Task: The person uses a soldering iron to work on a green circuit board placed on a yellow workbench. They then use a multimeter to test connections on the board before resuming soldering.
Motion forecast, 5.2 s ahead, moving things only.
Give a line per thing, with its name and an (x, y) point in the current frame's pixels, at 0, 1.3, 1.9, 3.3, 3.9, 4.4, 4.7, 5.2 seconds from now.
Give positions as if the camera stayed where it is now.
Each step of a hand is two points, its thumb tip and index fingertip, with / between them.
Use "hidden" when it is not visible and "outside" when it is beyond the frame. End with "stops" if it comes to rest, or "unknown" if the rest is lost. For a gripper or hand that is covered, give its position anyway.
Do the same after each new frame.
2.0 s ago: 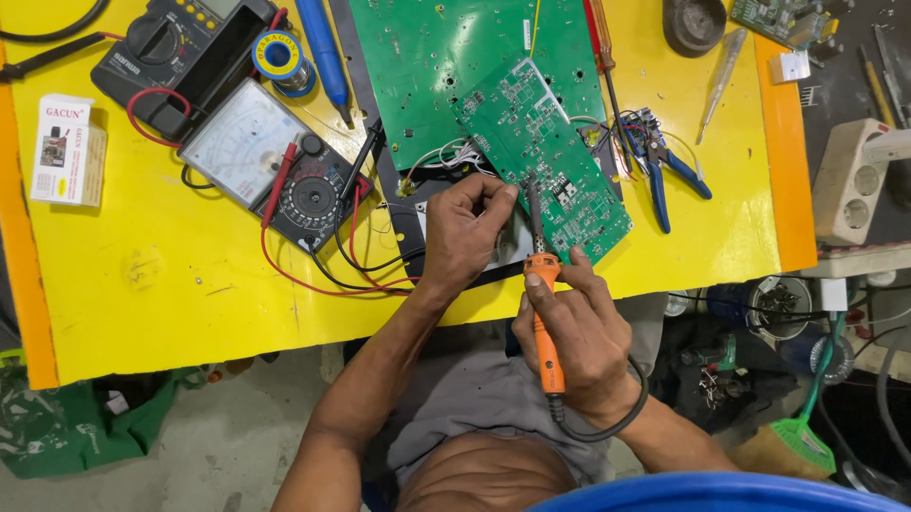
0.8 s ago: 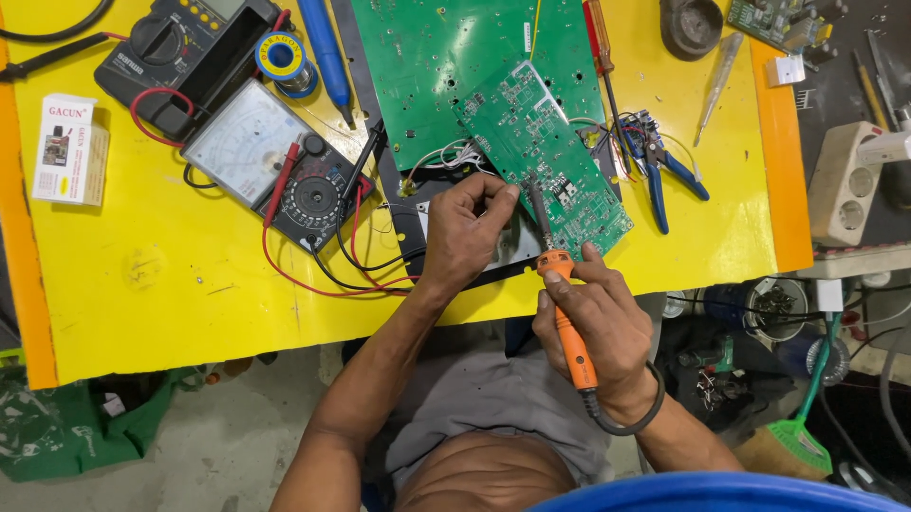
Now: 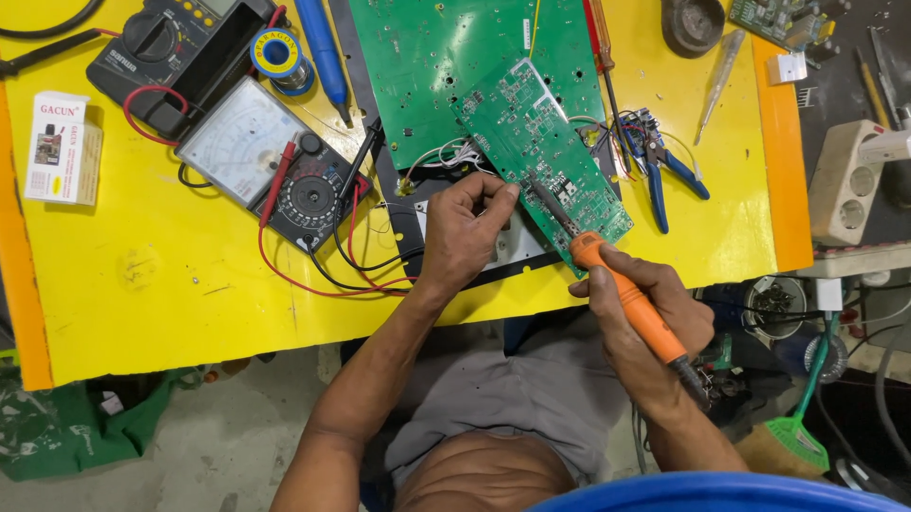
orange soldering iron: (608, 274) (548, 287) (620, 288) (605, 277) (601, 277) (601, 277) (601, 276) (592, 280)
left hand: (513, 189)/(515, 204) (509, 188)/(513, 203) (479, 190)/(497, 181) (511, 178)/(509, 168) stops
right hand: (599, 275)/(607, 255) (531, 288)/(536, 274) (607, 296)/(617, 278) (594, 283)/(601, 266) (578, 281)/(589, 261) (583, 282)/(592, 263) (582, 280)/(591, 260) (571, 282)/(584, 262)

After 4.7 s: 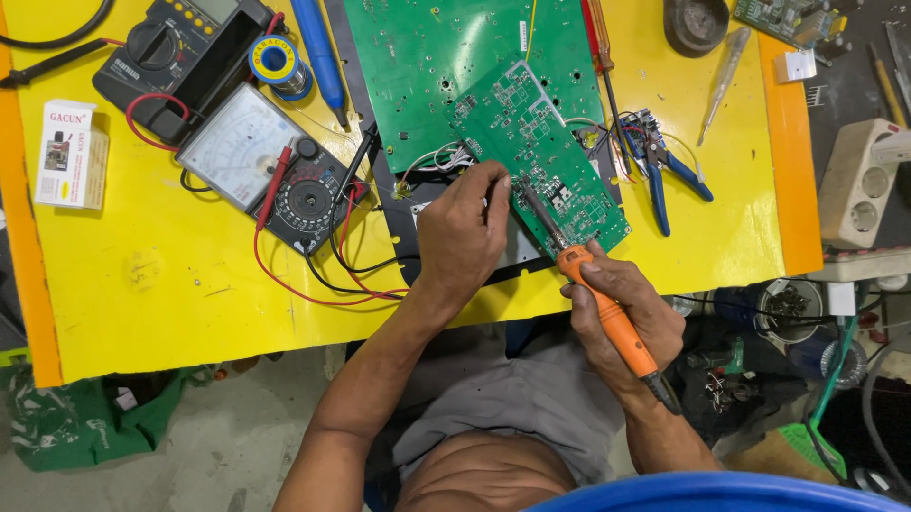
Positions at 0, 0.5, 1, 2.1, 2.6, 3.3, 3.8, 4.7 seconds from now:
orange soldering iron: (591, 282) (582, 285) (573, 284) (546, 291) (531, 293) (520, 293) stops
left hand: (506, 180)/(503, 175) (507, 182)/(506, 174) (498, 182)/(501, 200) (499, 163)/(498, 187) stops
right hand: (572, 286)/(581, 266) (561, 287)/(574, 268) (551, 298)/(560, 274) (526, 295)/(534, 279) (514, 296)/(518, 280) (505, 295)/(510, 279) (512, 296)/(511, 275) (501, 299)/(504, 279)

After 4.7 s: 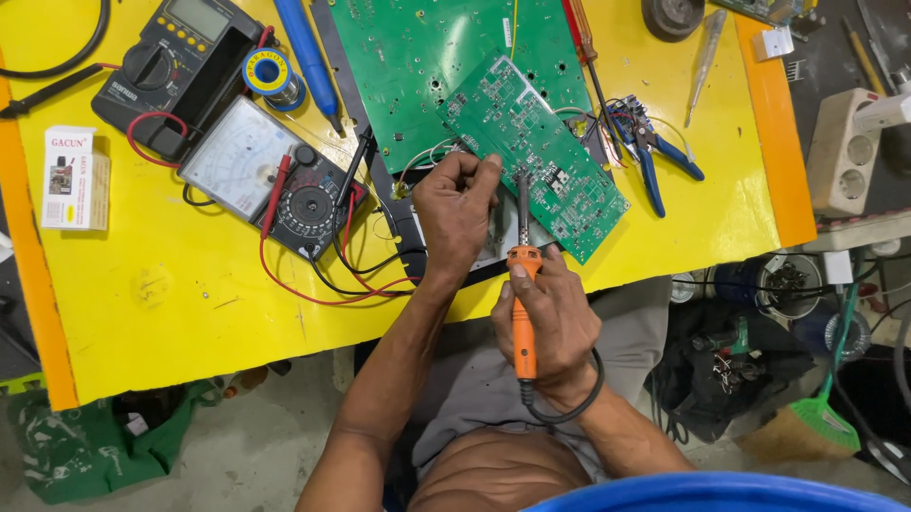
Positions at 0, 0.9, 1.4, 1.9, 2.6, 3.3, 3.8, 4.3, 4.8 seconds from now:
orange soldering iron: (524, 279) (522, 279) (592, 268) (589, 264) (596, 252) (585, 258) (585, 257) (573, 263) (629, 237)
small green circuit board: (532, 158) (534, 158) (534, 158) (534, 158) (536, 153) (538, 151) (537, 151) (538, 152) (552, 149)
left hand: (492, 156)/(494, 182) (496, 158)/(498, 182) (496, 160)/(496, 182) (496, 160)/(496, 182) (496, 157)/(496, 182) (497, 155)/(494, 178) (497, 156)/(496, 178) (498, 157)/(496, 179) (527, 218)/(535, 211)
right hand: (507, 286)/(509, 265) (506, 282)/(506, 265) (573, 277)/(578, 255) (569, 275)/(573, 256) (577, 259)/(585, 233) (572, 264)/(579, 247) (567, 264)/(574, 245) (555, 273)/(558, 254) (600, 258)/(621, 230)

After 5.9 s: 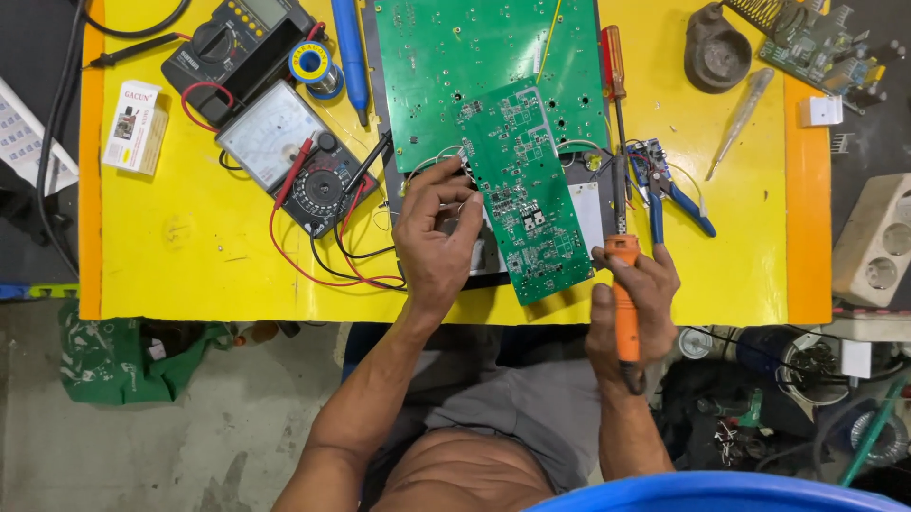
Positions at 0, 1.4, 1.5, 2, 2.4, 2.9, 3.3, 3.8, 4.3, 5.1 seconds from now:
orange soldering iron: (623, 273) (567, 287) (565, 287) (558, 290) (541, 294) (538, 296) (530, 295) (491, 292) (479, 287) (479, 280)
small green circuit board: (525, 191) (517, 188) (515, 188) (514, 188) (514, 187) (512, 188) (514, 187) (510, 185) stops
left hand: (477, 197)/(473, 198) (477, 197)/(473, 198) (476, 197)/(473, 198) (476, 196)/(473, 198) (477, 196)/(473, 199) (478, 195)/(474, 200) (479, 194)/(474, 199) (462, 178)/(459, 185) (481, 171)/(465, 191) (478, 167)/(468, 183)
right hand: (595, 285)/(613, 261) (559, 295)/(567, 278) (559, 297)/(567, 279) (550, 298)/(558, 279) (529, 301)/(536, 284) (524, 303)/(535, 286) (516, 302)/(528, 287) (474, 301)/(488, 287) (464, 296)/(473, 280) (468, 286)/(468, 271)

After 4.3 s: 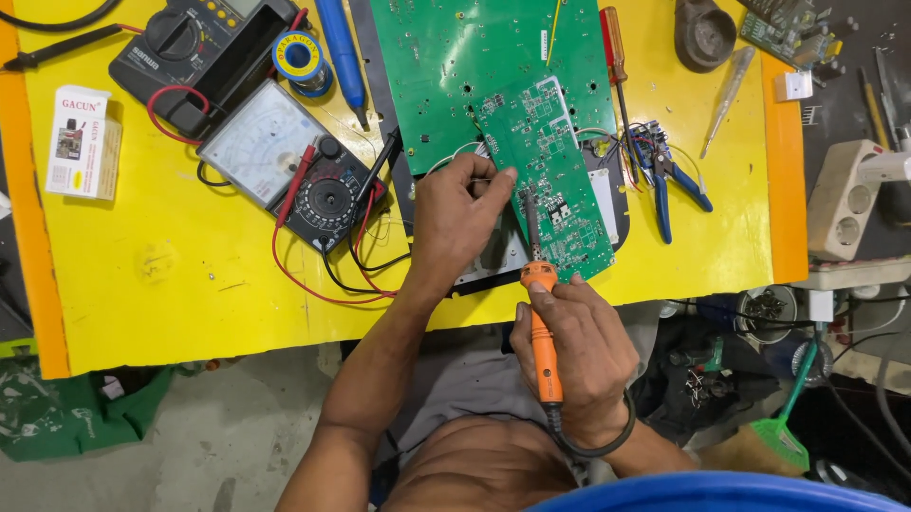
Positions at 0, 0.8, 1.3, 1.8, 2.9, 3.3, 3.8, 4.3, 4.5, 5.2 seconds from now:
orange soldering iron: (541, 296) (545, 290) (514, 289) (509, 289) (509, 291) (502, 289) (499, 289) (524, 319) (547, 322) (646, 266)
right hand: (523, 306)/(535, 289) (533, 297)/(533, 282) (501, 293)/(505, 278) (499, 293)/(500, 283) (498, 293)/(500, 282) (494, 293)/(494, 275) (497, 289)/(491, 276) (508, 336)/(518, 317) (529, 336)/(543, 318) (648, 272)/(644, 252)

